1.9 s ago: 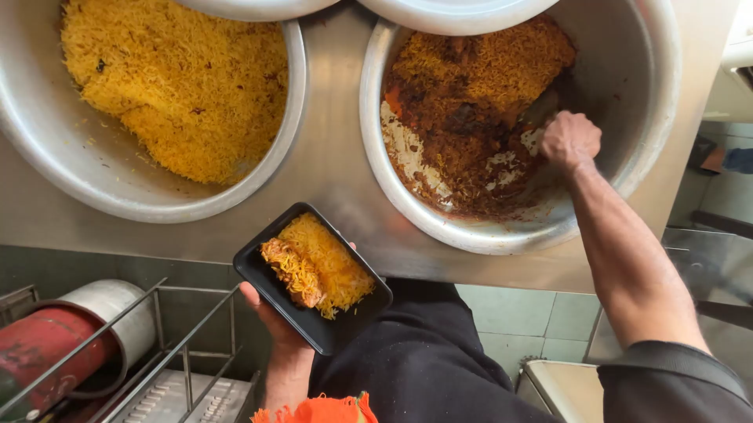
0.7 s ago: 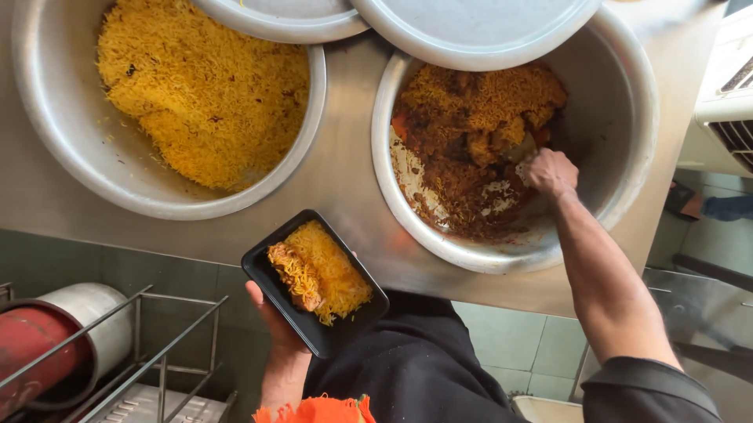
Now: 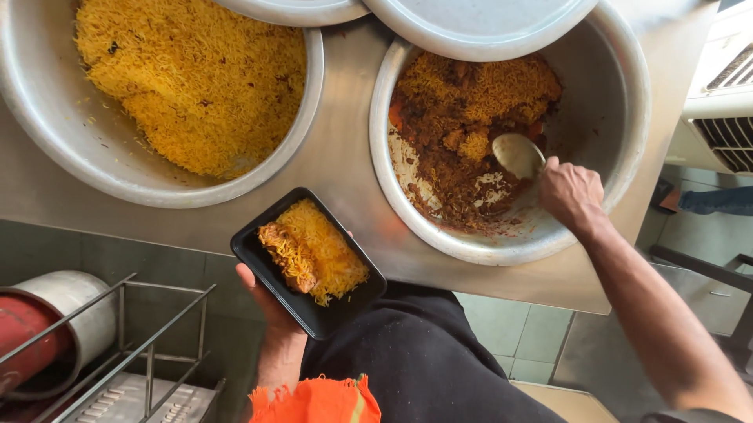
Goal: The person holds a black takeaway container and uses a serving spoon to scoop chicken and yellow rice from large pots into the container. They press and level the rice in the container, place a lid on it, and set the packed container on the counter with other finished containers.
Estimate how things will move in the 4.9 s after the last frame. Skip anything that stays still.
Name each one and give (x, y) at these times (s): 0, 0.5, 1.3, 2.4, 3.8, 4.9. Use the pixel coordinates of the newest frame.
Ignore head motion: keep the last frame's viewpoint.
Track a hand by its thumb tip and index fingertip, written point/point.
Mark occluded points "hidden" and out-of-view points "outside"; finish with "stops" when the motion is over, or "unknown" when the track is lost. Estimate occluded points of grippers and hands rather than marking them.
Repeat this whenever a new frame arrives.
black takeaway container: (308, 263) (307, 256) (302, 255) (282, 267) (370, 199) (306, 236)
metal serving spoon: (520, 156) (498, 143) (452, 141) (427, 136) (502, 183) (486, 128)
left hand: (237, 269)/(292, 225) (235, 263)/(279, 223) (228, 265)/(275, 223) (203, 283)/(248, 235) (307, 187)/(364, 158) (232, 243)/(282, 199)
right hand: (553, 173)/(557, 182) (531, 158)/(536, 158) (483, 153)/(489, 157) (450, 143)/(457, 152) (534, 190)/(538, 194) (513, 146)/(518, 148)

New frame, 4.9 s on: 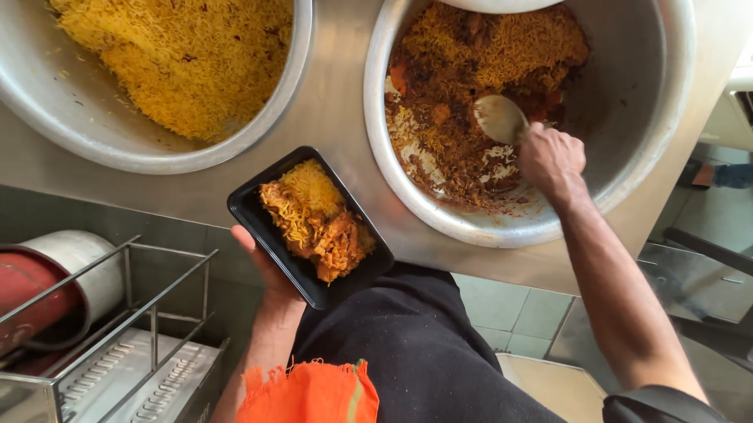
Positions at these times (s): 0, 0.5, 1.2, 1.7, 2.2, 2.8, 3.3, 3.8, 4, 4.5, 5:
black takeaway container: (311, 227) (304, 240) (345, 178) (418, 184) (315, 235) (318, 243) (326, 253) (330, 263) (329, 264) (320, 267) (311, 268)
metal serving spoon: (504, 120) (456, 108) (516, 137) (598, 133) (485, 125) (481, 94) (458, 88) (446, 100) (456, 158) (459, 157) (472, 163)
left hand: (232, 231)/(286, 186) (223, 247)/(281, 199) (272, 171)/(343, 143) (357, 159)/(426, 149) (241, 240)/(290, 197) (240, 249)/(290, 203) (249, 263)/(297, 215) (254, 269)/(304, 223) (255, 271)/(300, 226) (244, 272)/(307, 219) (232, 275)/(311, 209)
right hand: (531, 141)/(536, 143) (493, 120)/(497, 123) (557, 169)/(568, 164) (631, 191)/(651, 195) (515, 148)/(516, 148) (508, 119)/(504, 123) (484, 113)/(482, 111) (464, 117)/(462, 106) (499, 159)/(497, 160) (501, 158)/(496, 164) (509, 158)/(505, 159)

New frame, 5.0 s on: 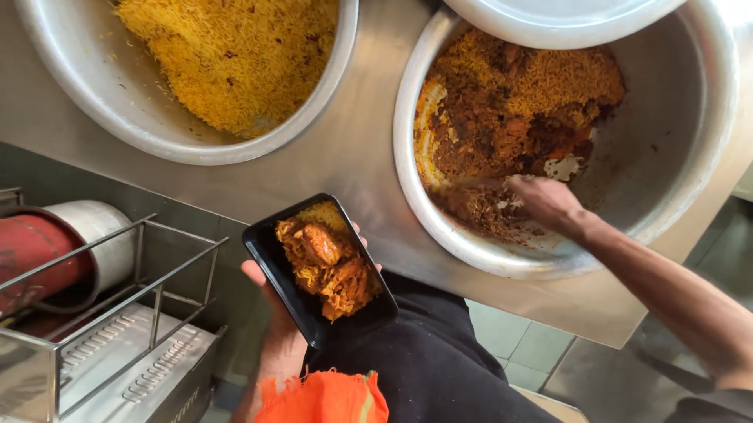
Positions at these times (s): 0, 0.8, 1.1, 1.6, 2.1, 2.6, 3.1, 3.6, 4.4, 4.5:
black takeaway container: (319, 270) (316, 265) (308, 266) (357, 183) (519, 184) (535, 190) (525, 163) (336, 156) (5, 201) (2, 195)
metal serving spoon: (480, 188) (466, 143) (477, 208) (527, 232) (701, 266) (557, 232) (569, 260) (549, 154) (222, 102) (275, 108)
left hand: (241, 267)/(326, 212) (237, 257)/(329, 207) (225, 255)/(323, 206) (279, 167)/(345, 135) (463, 144)/(531, 149) (503, 152)/(553, 163) (489, 120)/(541, 127) (265, 135)/(334, 116) outside outside
right hand: (517, 189)/(513, 189) (502, 153)/(502, 161) (522, 187)/(510, 185) (571, 242)/(568, 246) (712, 393)/outside (591, 309)/(612, 265) (624, 319)/(625, 266) (597, 192)/(601, 183) (248, 100)/(252, 98) (282, 108)/(296, 102)

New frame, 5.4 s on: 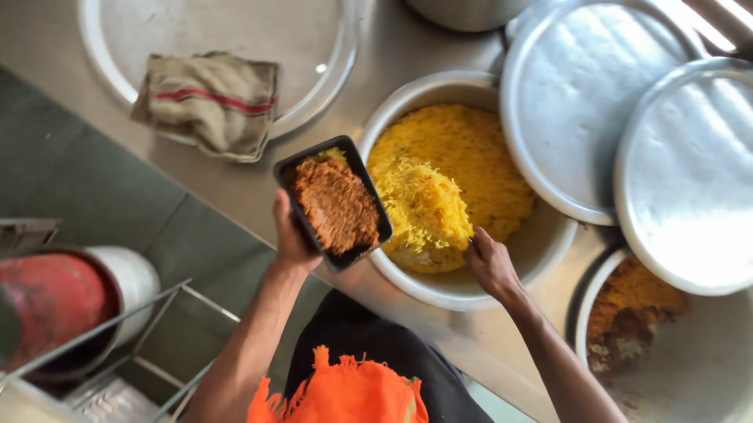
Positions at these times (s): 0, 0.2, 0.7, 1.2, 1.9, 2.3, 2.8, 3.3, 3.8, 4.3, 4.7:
black takeaway container: (333, 202) (407, 184) (456, 203) (448, 184) (405, 154) (356, 140) (444, 166) (446, 180) (453, 197) (454, 193) (464, 197)
metal serving spoon: (439, 214) (484, 217) (472, 194) (482, 250) (449, 255) (408, 229) (514, 209) (519, 239) (489, 154) (471, 189) (509, 149)
left hand: (276, 190)/(329, 173) (372, 161)/(415, 161) (431, 166)/(468, 178) (422, 155)/(455, 162) (358, 126)/(408, 127) (302, 114)/(357, 104) (411, 140)/(450, 141) (403, 156)/(448, 153) (415, 164)/(459, 174) (418, 160)/(461, 170) (412, 164)/(464, 185)
right hand: (468, 243)/(473, 245) (499, 257)/(509, 258) (500, 227)/(504, 234) (497, 287)/(495, 290) (461, 252)/(462, 249) (429, 237)/(433, 238) (530, 252)/(539, 251) (538, 272)/(543, 271) (523, 187)/(529, 194) (500, 226)/(499, 233) (522, 194)/(525, 205)

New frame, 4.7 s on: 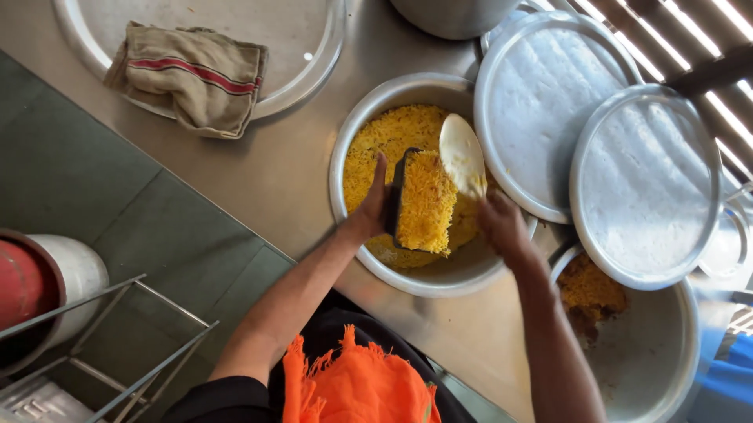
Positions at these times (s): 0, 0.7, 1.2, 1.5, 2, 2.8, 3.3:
black takeaway container: (421, 201) (414, 185) (403, 179) (406, 174) (412, 183) (415, 197) (394, 181)
metal serving spoon: (464, 159) (445, 192) (436, 199) (429, 195) (421, 206) (456, 181) (483, 210)
left hand: (374, 166)/(422, 190) (382, 154)/(419, 161) (389, 161)/(412, 158) (380, 159)/(405, 152) (378, 155)/(422, 163) (390, 165)/(427, 176) (364, 162)/(395, 156)
right hand: (474, 201)/(476, 212) (458, 232)/(460, 244) (440, 238)/(441, 246) (431, 236)/(431, 247) (443, 241)/(445, 251) (473, 219)/(472, 226) (472, 255)/(477, 253)

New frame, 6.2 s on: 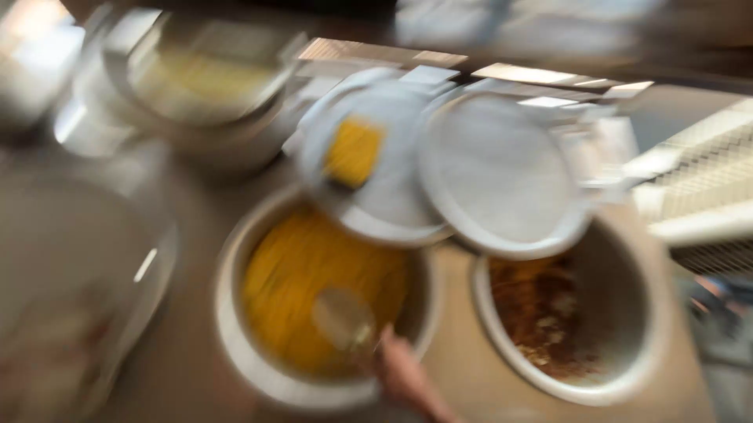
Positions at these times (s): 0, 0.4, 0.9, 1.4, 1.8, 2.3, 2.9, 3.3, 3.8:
metal serving spoon: (346, 322) (330, 324) (310, 355) (325, 307) (328, 272) (359, 329) (566, 316) (530, 304) (529, 305)
black takeaway container: hidden outside outside (199, 388) (262, 292) (265, 318) (412, 358) (445, 351) (442, 361)
left hand: outside outside outside (180, 402)/(178, 375) (221, 301)/(253, 275) (215, 326)/(251, 292) (387, 356)/(385, 325) (425, 344)/(418, 315) (425, 354)/(415, 327)
right hand: (378, 360)/(385, 346) (355, 325)/(365, 318) (308, 344)/(316, 340) (352, 323)/(360, 316) (355, 311)/(364, 309) (401, 365)/(397, 354) (595, 336)/(595, 334) (553, 314)/(554, 315) (548, 309)/(549, 313)

